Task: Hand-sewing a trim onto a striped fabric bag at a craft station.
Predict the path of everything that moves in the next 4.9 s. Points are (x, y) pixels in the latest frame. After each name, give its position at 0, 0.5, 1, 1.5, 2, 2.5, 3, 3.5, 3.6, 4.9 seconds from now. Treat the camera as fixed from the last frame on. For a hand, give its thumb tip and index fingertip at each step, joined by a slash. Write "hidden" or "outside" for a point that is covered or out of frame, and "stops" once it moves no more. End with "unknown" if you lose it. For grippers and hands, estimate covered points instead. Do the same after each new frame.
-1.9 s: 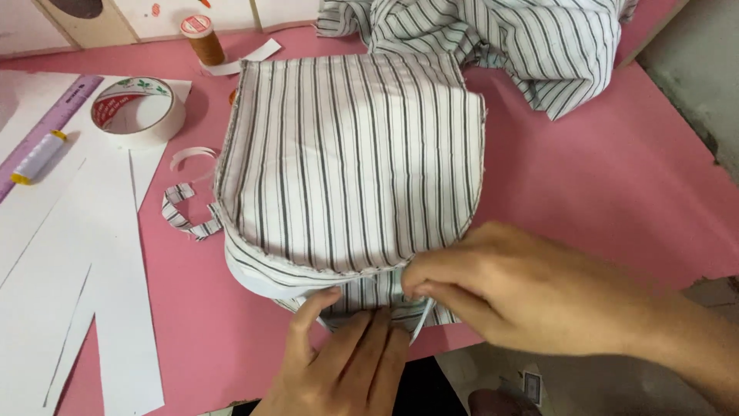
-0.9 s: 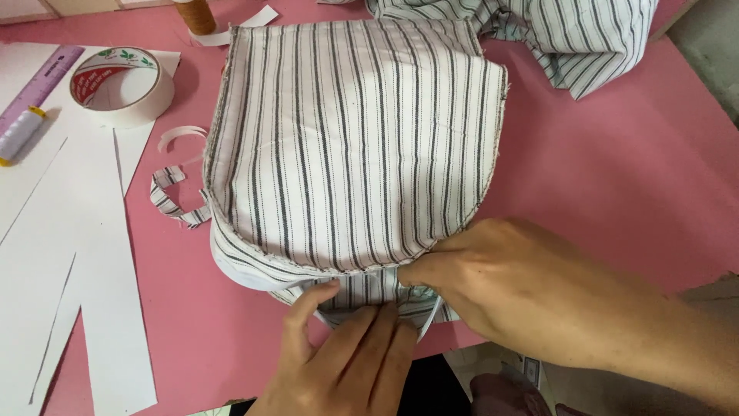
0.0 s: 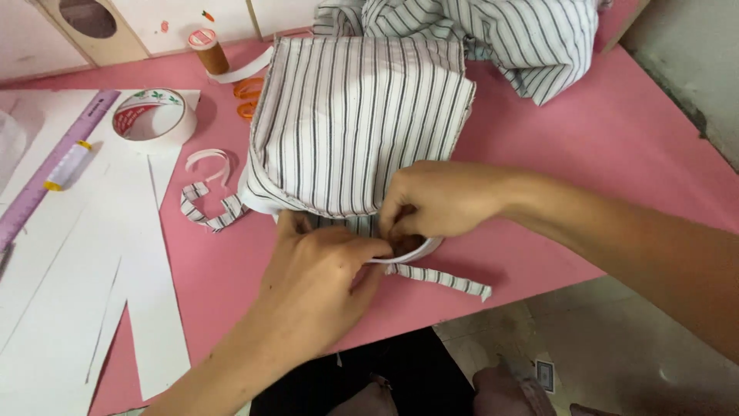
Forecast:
striped fabric bag: (358, 141) (361, 149) stops
striped fabric trim strip: (439, 278) (437, 279) (420, 326) (433, 317) (429, 312) (428, 310) (427, 309) (426, 311) (426, 311) (441, 292)
left hand: (379, 264)/(389, 259) (385, 283)/(396, 259) (372, 286)/(385, 264) (373, 271)/(393, 280) (381, 277)/(375, 292) (382, 278)/(376, 291) (377, 277)/(376, 292) (373, 274)/(375, 293) (375, 276)/(374, 294) (370, 262)/(377, 276)
right hand: (398, 232)/(395, 260) (407, 235)/(397, 262) (425, 229)/(404, 265) (395, 250)/(383, 270) (399, 251)/(396, 274) (403, 248)/(393, 258) (405, 248)/(397, 273) (406, 248)/(406, 280) (407, 247)/(406, 279) (410, 246)/(428, 273)

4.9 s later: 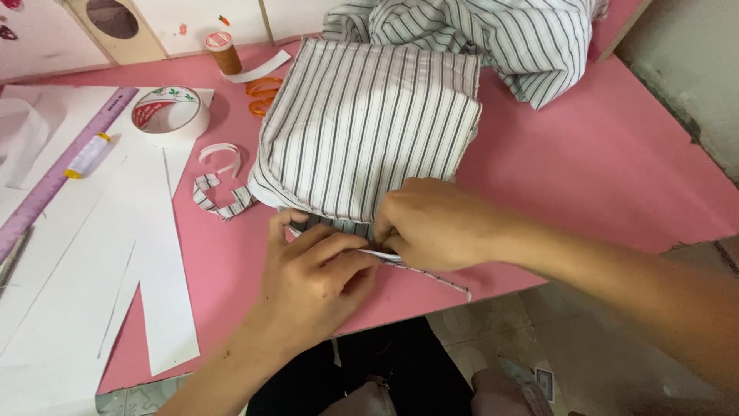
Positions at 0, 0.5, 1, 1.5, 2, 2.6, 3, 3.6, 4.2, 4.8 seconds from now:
striped fabric bag: (365, 141) (360, 137) (352, 131) (357, 84) (360, 73) (323, 75) (332, 72) (359, 144) (357, 104) (365, 105)
striped fabric trim strip: (433, 277) (424, 272) (412, 259) (462, 165) (475, 157) (432, 139) (460, 172) (477, 245) (488, 199) (479, 195)
sewing needle with thread: hidden hidden hidden hidden hidden (461, 214) (446, 244) (440, 270) (426, 244) (437, 214)
left hand: (367, 248)/(373, 260) (357, 257)/(372, 257) (354, 247)/(354, 246) (376, 181)/(369, 206) (381, 178)/(378, 204) (370, 163)/(365, 181) (381, 182)/(396, 180) (416, 274)/(423, 262) (420, 209)/(436, 196) (412, 197)/(419, 197)
right hand: (405, 235)/(421, 258) (394, 228)/(381, 247) (382, 226)/(363, 240) (424, 179)/(442, 166) (468, 229)/(444, 260) (467, 212)/(478, 236) (452, 240)/(464, 258) (439, 276)/(435, 268) (431, 252)/(430, 262) (441, 227)/(423, 244)

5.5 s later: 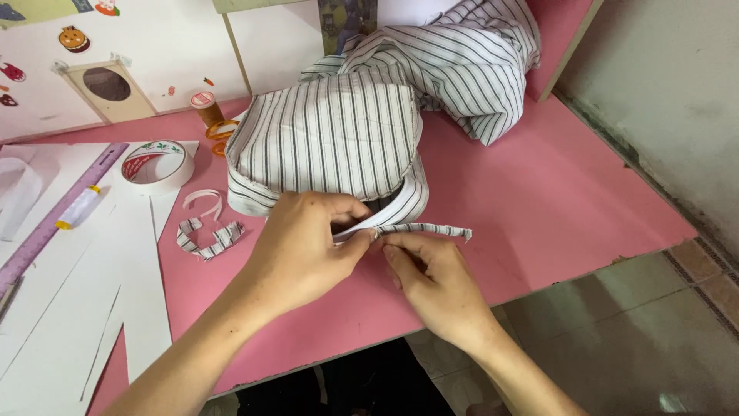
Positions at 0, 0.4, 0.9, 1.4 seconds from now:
sewing needle with thread: (382, 240) (385, 246) (387, 254) (390, 261)
left hand: (367, 231)/(377, 230) (370, 243)/(380, 247) (380, 271)/(380, 255) (372, 231)/(380, 221)
right hand: (387, 247)/(374, 266) (393, 252)/(375, 259) (404, 260)/(386, 265) (397, 262)/(387, 267)

